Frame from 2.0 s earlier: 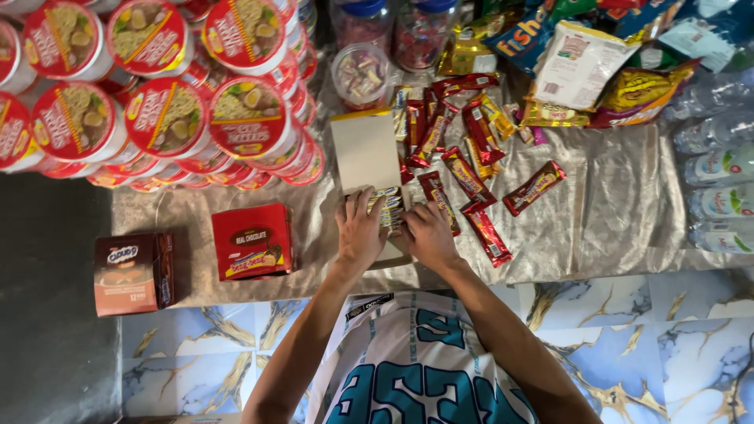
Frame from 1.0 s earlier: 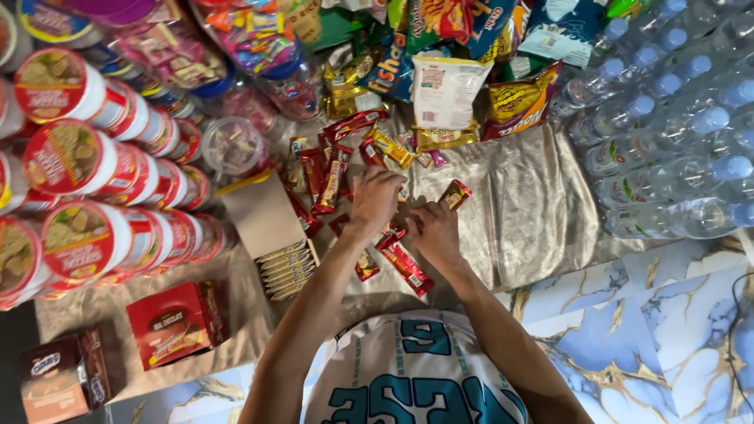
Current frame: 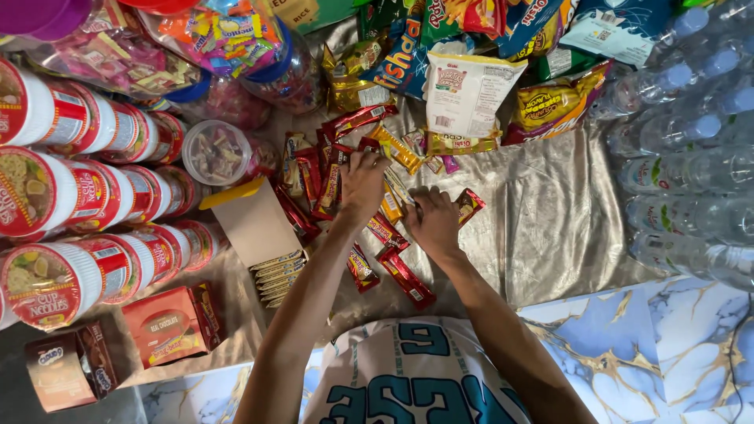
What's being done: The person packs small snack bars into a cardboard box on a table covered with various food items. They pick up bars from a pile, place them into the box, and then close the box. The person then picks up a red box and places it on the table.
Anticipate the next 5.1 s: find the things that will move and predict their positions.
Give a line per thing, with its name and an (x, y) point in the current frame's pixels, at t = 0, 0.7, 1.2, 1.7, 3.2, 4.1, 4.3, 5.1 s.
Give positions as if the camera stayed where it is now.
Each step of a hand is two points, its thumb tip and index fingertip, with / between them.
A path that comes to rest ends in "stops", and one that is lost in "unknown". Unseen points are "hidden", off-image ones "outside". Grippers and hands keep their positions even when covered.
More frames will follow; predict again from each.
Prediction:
yellow Cloud 9 snack bar: (398, 188) (403, 209) (347, 243) (299, 269) (304, 300) stops
left hand: (375, 175)/(389, 162) (387, 218)/(387, 205) (326, 261)/(327, 245) (270, 290)/(269, 274) (289, 318)/(275, 288) (300, 326)/(281, 277) (310, 320)/(291, 272) (372, 256)/(377, 229)
right hand: (410, 206)/(414, 196) (434, 201)/(432, 202) (368, 228)/(371, 227) (318, 258)/(324, 251) (317, 304)/(322, 292) (310, 307)/(303, 282) (319, 299)/(316, 275) (413, 277)/(419, 265)

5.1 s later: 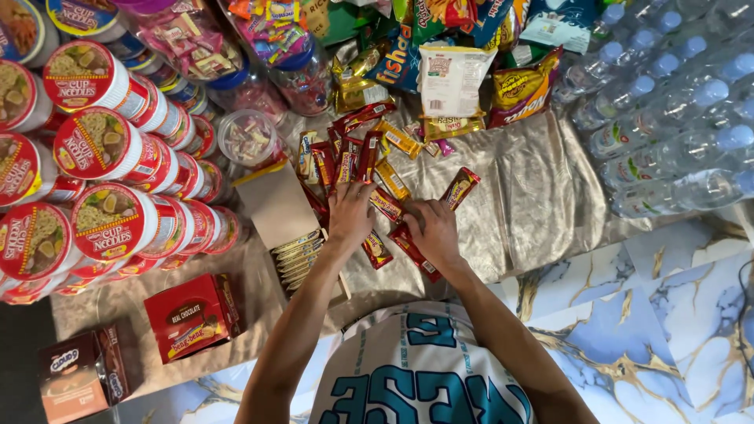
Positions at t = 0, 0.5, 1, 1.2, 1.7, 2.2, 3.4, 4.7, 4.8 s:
yellow Cloud 9 snack bar: (392, 180) (392, 180) (395, 181) (395, 184) (400, 180) (381, 194) (316, 276) (321, 282) (321, 282)
left hand: (370, 210)/(372, 185) (370, 191)/(384, 167) (372, 174)/(388, 155) (375, 174)/(388, 158) (375, 172)/(395, 155) (355, 201)/(366, 183) (308, 289)/(303, 280) (305, 292)/(296, 257) (307, 293)/(296, 257)
right hand: (407, 216)/(411, 204) (414, 201)/(407, 194) (406, 191)/(402, 178) (404, 193)/(401, 180) (406, 191)/(409, 173) (405, 199)/(401, 186) (328, 273)/(330, 262) (334, 283)/(323, 259) (333, 282)/(324, 259)

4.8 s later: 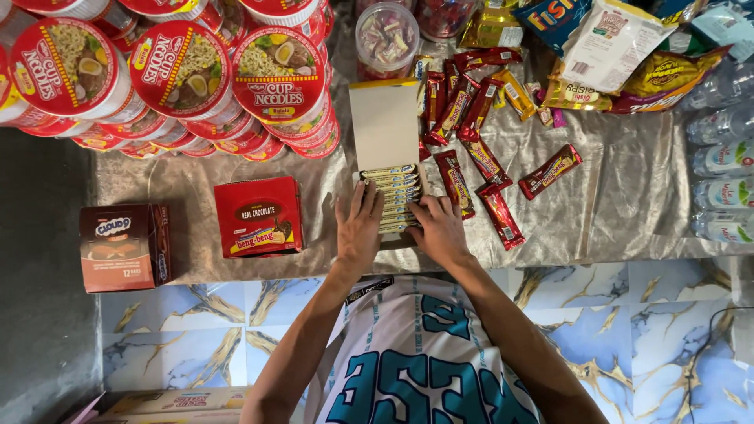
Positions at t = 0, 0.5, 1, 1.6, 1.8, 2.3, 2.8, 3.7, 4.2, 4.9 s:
yellow Cloud 9 snack bar: (517, 94) (517, 94) (517, 94) (517, 94) (517, 94) (515, 98) (531, 99) (469, 152) (411, 173) (395, 224)
left hand: (375, 232)/(380, 192) (408, 224)/(406, 182) (471, 189)/(476, 151) (505, 139)/(515, 101) (500, 127)/(511, 90) (504, 116)/(514, 79) (515, 105)/(529, 81) (463, 155)/(455, 142) (422, 201)/(413, 183) (389, 232)/(385, 218)
right hand: (409, 231)/(409, 205) (421, 223)/(423, 203) (493, 204)/(500, 191) (540, 146)/(549, 135) (536, 132)/(545, 120) (524, 116)/(534, 104) (543, 119)/(553, 100) (491, 158)/(497, 144) (412, 181)/(422, 154) (409, 234)/(413, 219)

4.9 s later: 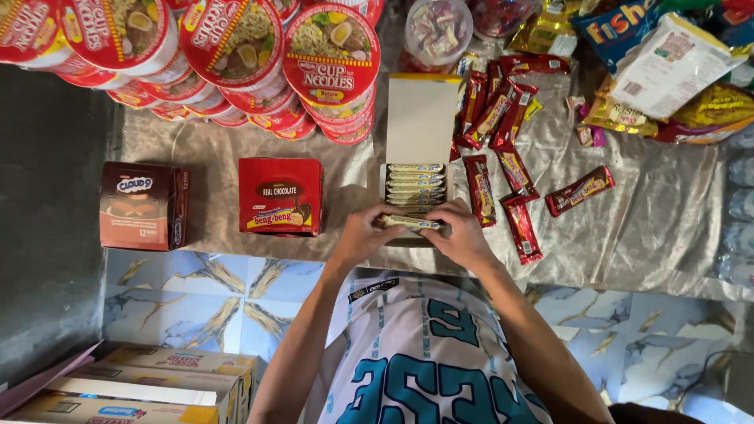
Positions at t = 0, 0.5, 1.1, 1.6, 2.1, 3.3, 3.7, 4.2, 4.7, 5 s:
yellow Cloud 9 snack bar: (410, 221) (418, 235) (414, 232) stops
left hand: (402, 229)/(400, 213) (406, 241)/(404, 232) (402, 235)/(409, 216) (398, 230)/(408, 200) (423, 189)/(419, 168) (482, 142)/(461, 107) (489, 121)/(462, 97) (486, 106)/(466, 99) (481, 97)/(460, 81) (492, 93)/(458, 61)
right hand: (423, 233)/(429, 218) (432, 241)/(436, 233) (430, 237)/(433, 218) (431, 233)/(430, 214) (438, 192)/(442, 184) (508, 135)/(512, 130) (513, 104)/(514, 100) (504, 64)/(503, 57) (484, 41)/(484, 37) (509, 37)/(507, 28)

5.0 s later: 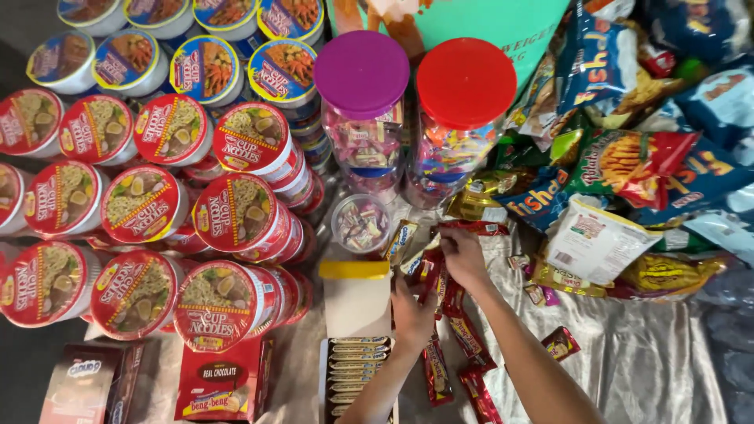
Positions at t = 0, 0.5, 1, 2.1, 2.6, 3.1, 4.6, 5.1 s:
yellow Cloud 9 snack bar: (422, 253) (445, 283) (392, 383) outside outside outside hidden hidden
left hand: (433, 293)/(399, 265) (433, 321)/(406, 283) (369, 393)/(357, 366) outside outside outside (438, 315)/(417, 290) (437, 287)/(398, 271)
right hand: (444, 241)/(442, 231) (474, 276)/(475, 271) (420, 385)/(418, 368) outside outside outside (472, 337)/(476, 329) (434, 256)/(434, 246)

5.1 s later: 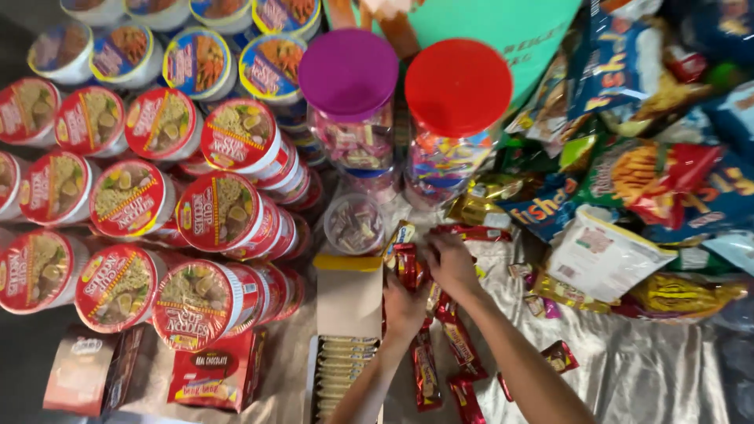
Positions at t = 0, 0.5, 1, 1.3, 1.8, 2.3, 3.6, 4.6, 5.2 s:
yellow Cloud 9 snack bar: (398, 241) (402, 244) (428, 284) (403, 346) (346, 372) (347, 379) (346, 356) (347, 355) (352, 344)
left hand: (428, 282)/(390, 263) (425, 279)/(387, 255) (435, 319)/(404, 277) (416, 356)/(399, 332) (339, 380)/(338, 369) (316, 378)/(322, 377) (317, 368)/(325, 350) (321, 362)/(322, 345) (314, 351)/(315, 339)
right hand: (426, 250)/(427, 240) (415, 239)/(419, 217) (445, 270)/(444, 264) (415, 342)/(412, 334) (383, 403)/(385, 378) (373, 396)/(373, 377) (366, 368)/(370, 349) (367, 364)/(374, 346) (392, 366)/(395, 353)

